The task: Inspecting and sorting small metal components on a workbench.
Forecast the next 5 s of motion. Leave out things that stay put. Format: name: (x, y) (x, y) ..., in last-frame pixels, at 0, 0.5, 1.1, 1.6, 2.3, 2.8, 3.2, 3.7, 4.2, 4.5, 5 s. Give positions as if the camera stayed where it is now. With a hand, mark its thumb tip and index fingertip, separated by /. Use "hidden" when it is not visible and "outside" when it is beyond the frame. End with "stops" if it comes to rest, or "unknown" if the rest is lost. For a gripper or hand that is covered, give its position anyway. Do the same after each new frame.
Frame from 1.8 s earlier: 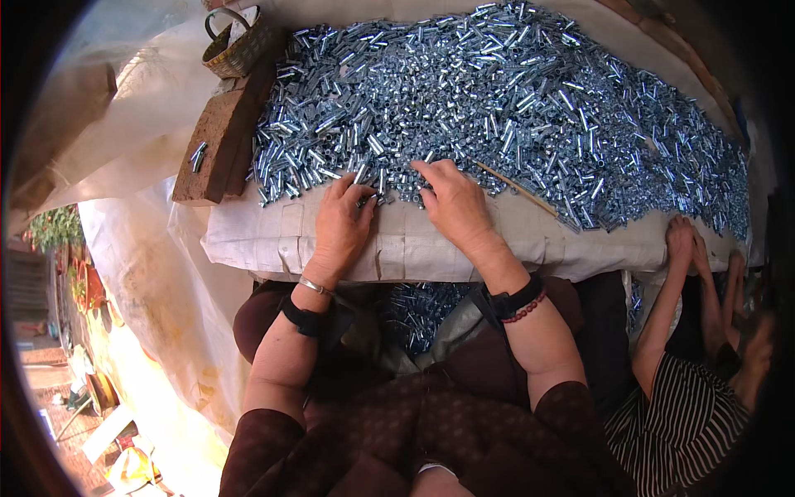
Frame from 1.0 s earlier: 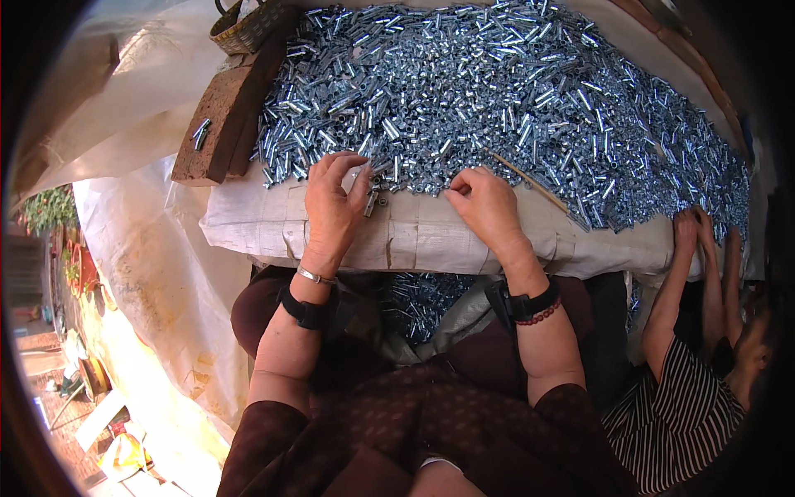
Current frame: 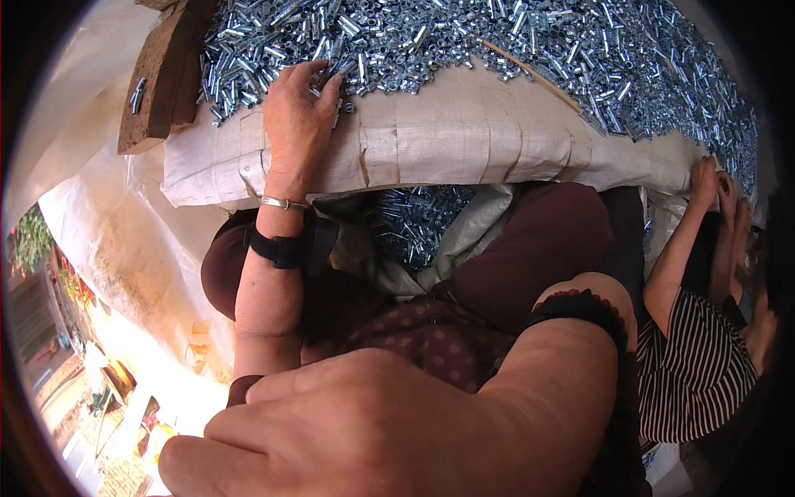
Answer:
silver metal sleeve: (333, 72) (335, 82) (368, 78) (384, 94) (381, 100) (382, 105) (383, 113) hidden hidden hidden hidden
small metal plug: (377, 109) (296, 198) (398, 77) (390, 86) (386, 92) (386, 98) (387, 105) hidden hidden hidden hidden
silver metal sleeve: hidden hidden hidden (312, 91) (312, 91) (312, 91) (312, 91) (312, 91) (334, 111) (340, 113) (348, 96)
small metal plug: hidden hidden hidden hidden hidden hidden hidden hidden (427, 79) (432, 90) (438, 94)
left hand: (342, 75)/(328, 65) (336, 84)/(323, 80) (363, 84)/(371, 72) (372, 98)/(380, 86) (370, 102)/(380, 92) (369, 107)/(379, 96) (376, 116)/(384, 104) (382, 146)/(380, 141) (355, 116)/(344, 104) (354, 122)/(349, 104) (357, 108)/(349, 96)
right hand: (270, 388)/(273, 404) (315, 212)/(320, 199) (408, 72)/(409, 74) (400, 81)/(399, 83) (395, 90)/(395, 93) (396, 95)/(392, 99) (394, 109)/(392, 111) (466, 77)/(466, 79) (433, 81)/(439, 76) (441, 95)/(443, 86) (447, 100)/(449, 92)

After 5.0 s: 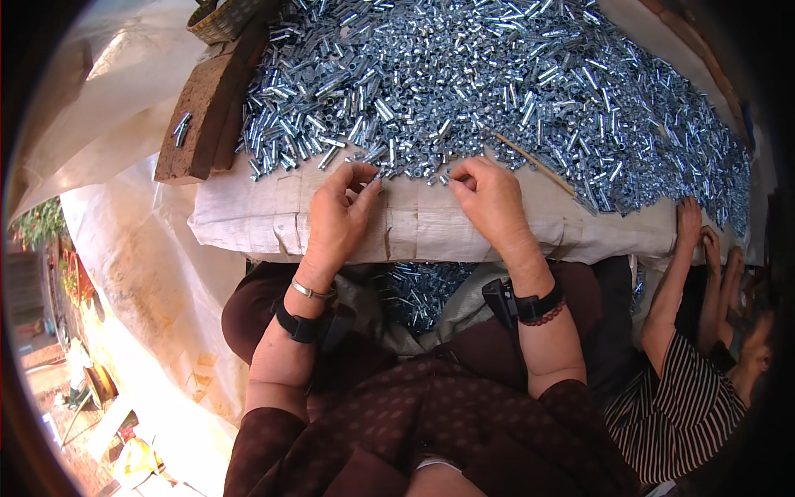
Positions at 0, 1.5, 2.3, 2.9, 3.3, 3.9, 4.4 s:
silver metal sleeve: (375, 179) (408, 188) hidden hidden hidden hidden hidden
small metal plug: (448, 179) (418, 182) hidden hidden hidden hidden hidden
silver metal sleeve: hidden (356, 167) (374, 152) (378, 165) (378, 169) (404, 179) (406, 182)
small metal plug: hidden hidden hidden (442, 172) (416, 168) (413, 171) (414, 178)
left hand: (379, 187)/(373, 176) (404, 199)/(406, 183) (377, 160)/(371, 147) (380, 175)/(378, 164) (376, 169)/(380, 158) (390, 181)/(400, 174) (393, 189)/(402, 179)
right hand: (455, 185)/(458, 178) (427, 176)/(423, 183) (448, 171)/(452, 168) (447, 172)/(454, 173) (421, 166)/(422, 169) (423, 165)/(422, 167) (421, 175)/(419, 176)

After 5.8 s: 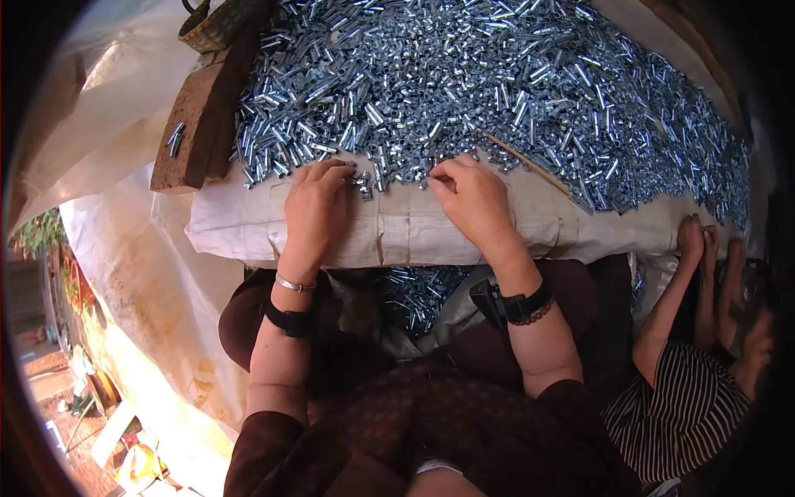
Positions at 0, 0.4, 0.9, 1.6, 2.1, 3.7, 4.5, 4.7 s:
silver metal sleeve: (352, 179) (363, 171) (388, 179) (398, 186) (399, 188) (400, 185) hidden hidden
small metal plug: hidden (429, 180) (402, 178) (408, 180) (409, 182) (409, 178) hidden hidden
left hand: (342, 185)/(350, 170) (367, 176)/(362, 162) (371, 177)/(376, 166) (385, 192)/(395, 180) unknown
right hand: (440, 181)/(439, 177) (439, 182)/(446, 178) (412, 175)/(412, 177) (417, 175)/(415, 175) (419, 176)/(416, 176) (417, 178)/(411, 180) (430, 175)/(431, 173) (422, 179)/(429, 174)

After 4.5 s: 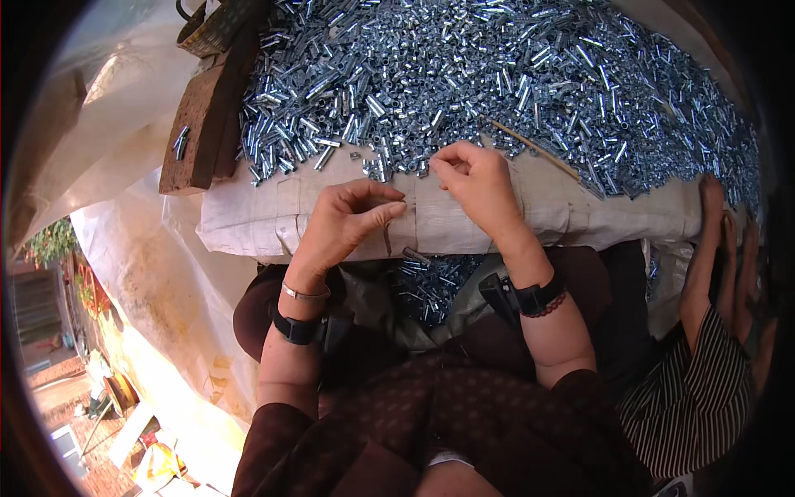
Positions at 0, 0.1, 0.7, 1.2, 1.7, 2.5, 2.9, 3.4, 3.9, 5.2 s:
silver metal sleeve: (323, 158) (323, 158) (323, 158) (323, 158) (323, 158) (320, 157) (338, 148) (369, 163) (396, 173) hidden
left hand: (399, 213)/(400, 202) (387, 176)/(372, 170) (371, 164)/(371, 156) (384, 176)/(396, 169) (384, 176)/(396, 170) (331, 157)/(324, 150) (343, 158)/(336, 152) (367, 165)/(372, 153) (393, 181)/(397, 167) (394, 173)/(392, 156)
right hand: (433, 163)/(435, 162) (426, 168)/(433, 162) (429, 175)/(436, 172) (414, 165)/(413, 164) (410, 169)/(409, 167) (426, 165)/(427, 158) (420, 173)/(428, 170) (409, 165)/(410, 166) (417, 160)/(415, 163) (437, 164)/(446, 163)

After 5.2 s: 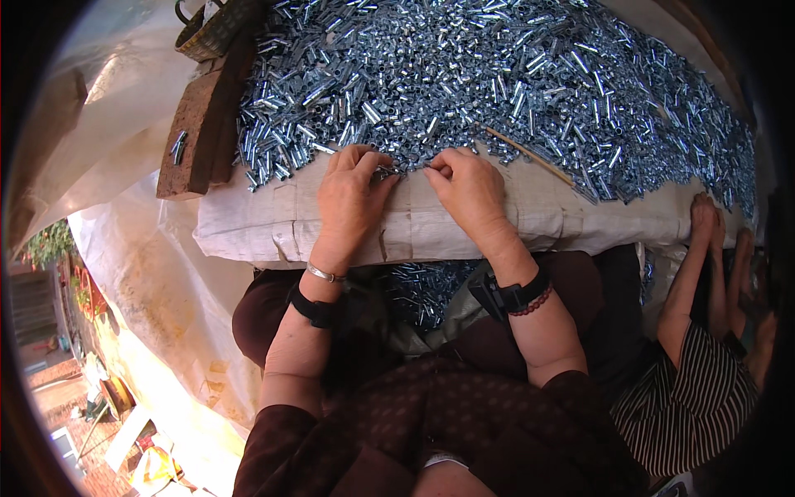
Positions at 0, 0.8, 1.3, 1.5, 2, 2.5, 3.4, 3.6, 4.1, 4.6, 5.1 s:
silver metal sleeve: (383, 173) (382, 170) (388, 174) (394, 177) (394, 176) (399, 210) hidden hidden hidden hidden hidden
small metal plug: hidden (421, 173) (403, 168) (402, 171) (400, 170) (406, 208) hidden hidden hidden hidden hidden
silver metal sleeve: (323, 148) (323, 148) (323, 148) (323, 148) (323, 148) (323, 148) (329, 161) (333, 160) (363, 172) (383, 177) (382, 178)
small metal plug: hidden hidden hidden hidden hidden hidden hidden (418, 162) (389, 172) stops
left hand: (389, 179)/(386, 163) (374, 174)/(382, 166) (375, 178)/(387, 170) (382, 180)/(392, 172) (384, 183)/(391, 171) (388, 205)/(398, 196) (334, 164)/(328, 157) (336, 163)/(329, 159) (350, 169)/(356, 163) (375, 186)/(381, 172) (377, 187)/(382, 174)
right hand: (431, 171)/(440, 170) (425, 173)/(436, 171) (412, 166)/(413, 168) (411, 167)/(409, 170) (407, 168)/(404, 171) (419, 165)/(418, 172) (423, 162)/(433, 162) (420, 164)/(430, 165) (395, 168)/(396, 170) stops

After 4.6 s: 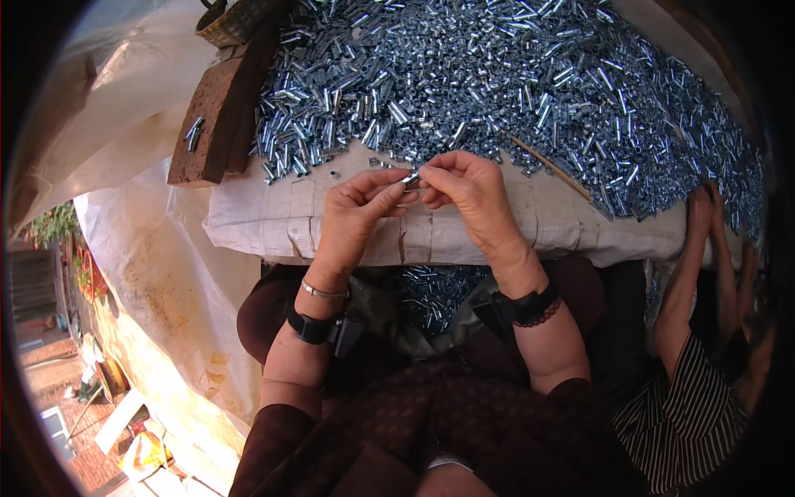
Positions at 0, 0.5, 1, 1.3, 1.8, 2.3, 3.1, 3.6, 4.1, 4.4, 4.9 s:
silver metal sleeve: hidden hidden hidden hidden (334, 158) (392, 171) (395, 172) (407, 176) (412, 181) (409, 180) (407, 186)
small metal plug: hidden hidden hidden hidden hidden hidden (441, 172) (422, 173) (420, 176) (418, 175) (414, 182)
left hand: (400, 187)/(406, 173) (401, 188)/(406, 175) (401, 195)/(407, 181) (383, 193)/(384, 179) (347, 158)/(341, 152) (387, 174)/(390, 169) (388, 175)/(390, 168) (394, 176)/(401, 171) (399, 181)/(409, 174) (393, 179)/(406, 174) (396, 186)/(408, 179)
right hand: (427, 168)/(425, 170) (427, 171)/(420, 173) (427, 176)/(421, 181) (453, 163)/(454, 165) (427, 170)/(430, 169) (433, 165)/(436, 166) (443, 176)/(449, 173) (428, 172)/(430, 171) (427, 171)/(425, 174) (426, 175)/(424, 177) (423, 182)/(420, 185)

